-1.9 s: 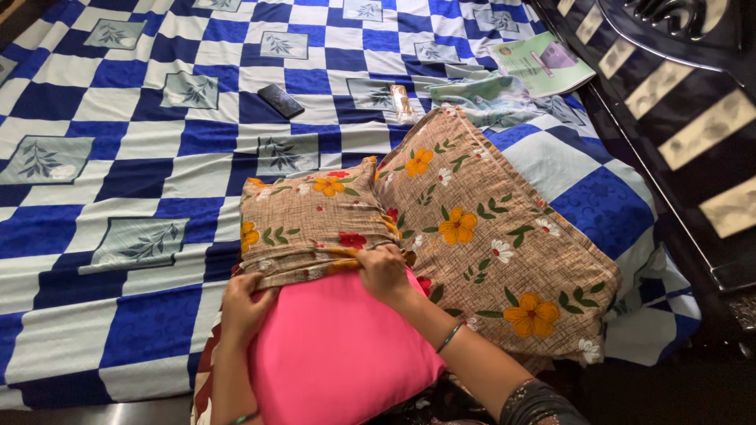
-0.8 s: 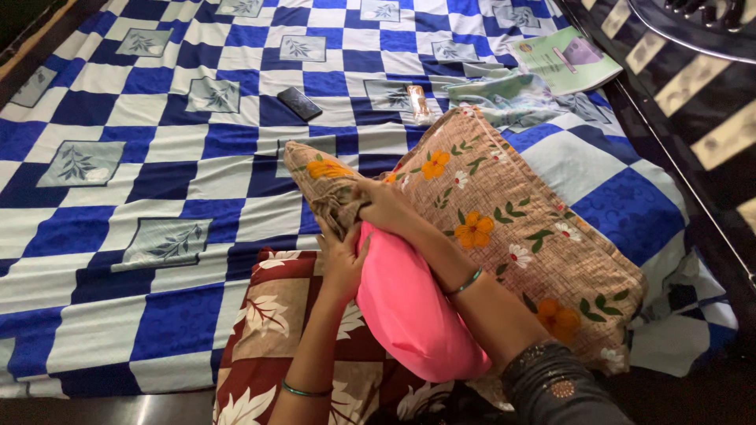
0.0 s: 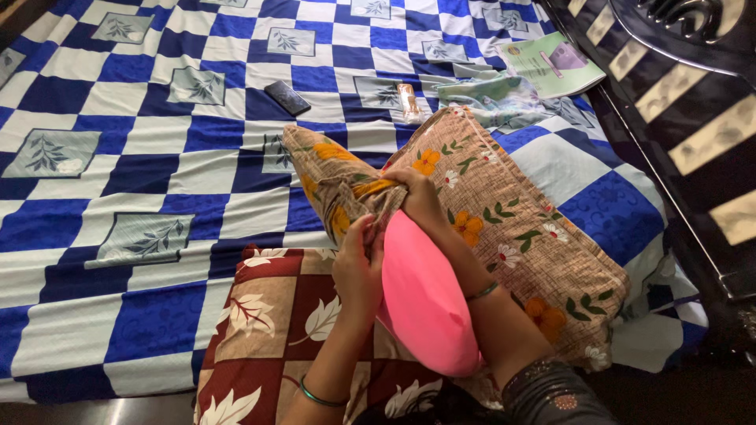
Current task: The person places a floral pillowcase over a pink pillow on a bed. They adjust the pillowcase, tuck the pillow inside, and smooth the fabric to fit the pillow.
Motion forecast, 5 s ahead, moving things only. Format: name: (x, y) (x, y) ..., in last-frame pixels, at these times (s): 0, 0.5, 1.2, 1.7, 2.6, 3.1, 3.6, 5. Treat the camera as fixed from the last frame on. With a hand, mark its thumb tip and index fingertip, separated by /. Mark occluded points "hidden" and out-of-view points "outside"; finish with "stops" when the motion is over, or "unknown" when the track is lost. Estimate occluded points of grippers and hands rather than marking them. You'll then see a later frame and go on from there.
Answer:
pink pillow: (423, 295) (393, 327) (395, 323) (372, 340) (388, 352) (413, 342) (410, 331) (394, 360)
beige floral pillowcase: (333, 187) (320, 191) (323, 184) (317, 213) (321, 220) (397, 200) (358, 189) (347, 197)
left hand: (380, 236)/(367, 220) (353, 233)/(312, 212) (382, 222)/(387, 223) (345, 250)/(337, 234) (420, 265)/(384, 217) (387, 263)/(390, 247) (391, 252)/(377, 237) (411, 307)/(387, 244)
right hand: (383, 193)/(384, 177) (361, 219)/(356, 216) (354, 221)/(384, 178) (342, 242)/(342, 239) (404, 231)/(393, 223) (430, 254)/(441, 223) (403, 234)/(399, 210) (376, 251)/(373, 227)

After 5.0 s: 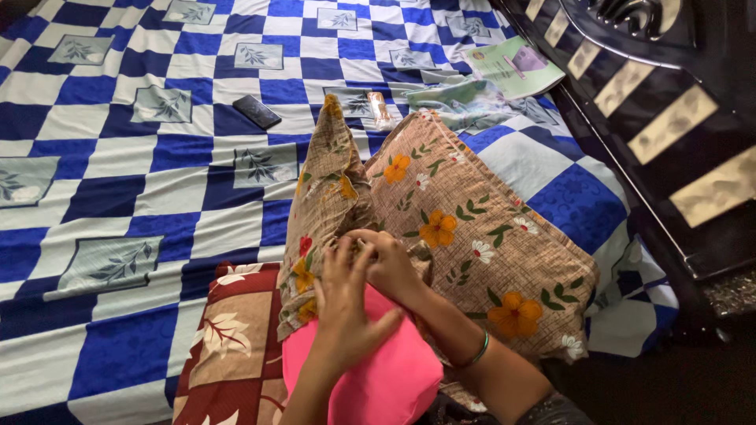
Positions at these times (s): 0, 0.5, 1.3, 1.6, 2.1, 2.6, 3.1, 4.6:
pink pillow: (378, 366) (354, 365) (353, 359) (308, 345) (315, 298) (323, 355) (345, 346) (415, 345)
beige floral pillowcase: (325, 207) (329, 206) (322, 207) (296, 208) (261, 231) (279, 256) (292, 254) (289, 286)
left hand: (392, 312)/(365, 250) (328, 285)/(301, 243) (319, 285)/(311, 271) (256, 275)/(245, 259) (286, 274)/(278, 258) (256, 308)/(240, 295) (313, 318)/(312, 300) (426, 365)/(418, 303)
right hand: (357, 259)/(353, 235) (344, 304)/(339, 271) (337, 278)/(343, 243) (363, 276)/(358, 255) (389, 226)/(376, 213) (373, 341)/(347, 295) (329, 330)/(339, 263) (410, 253)/(395, 257)

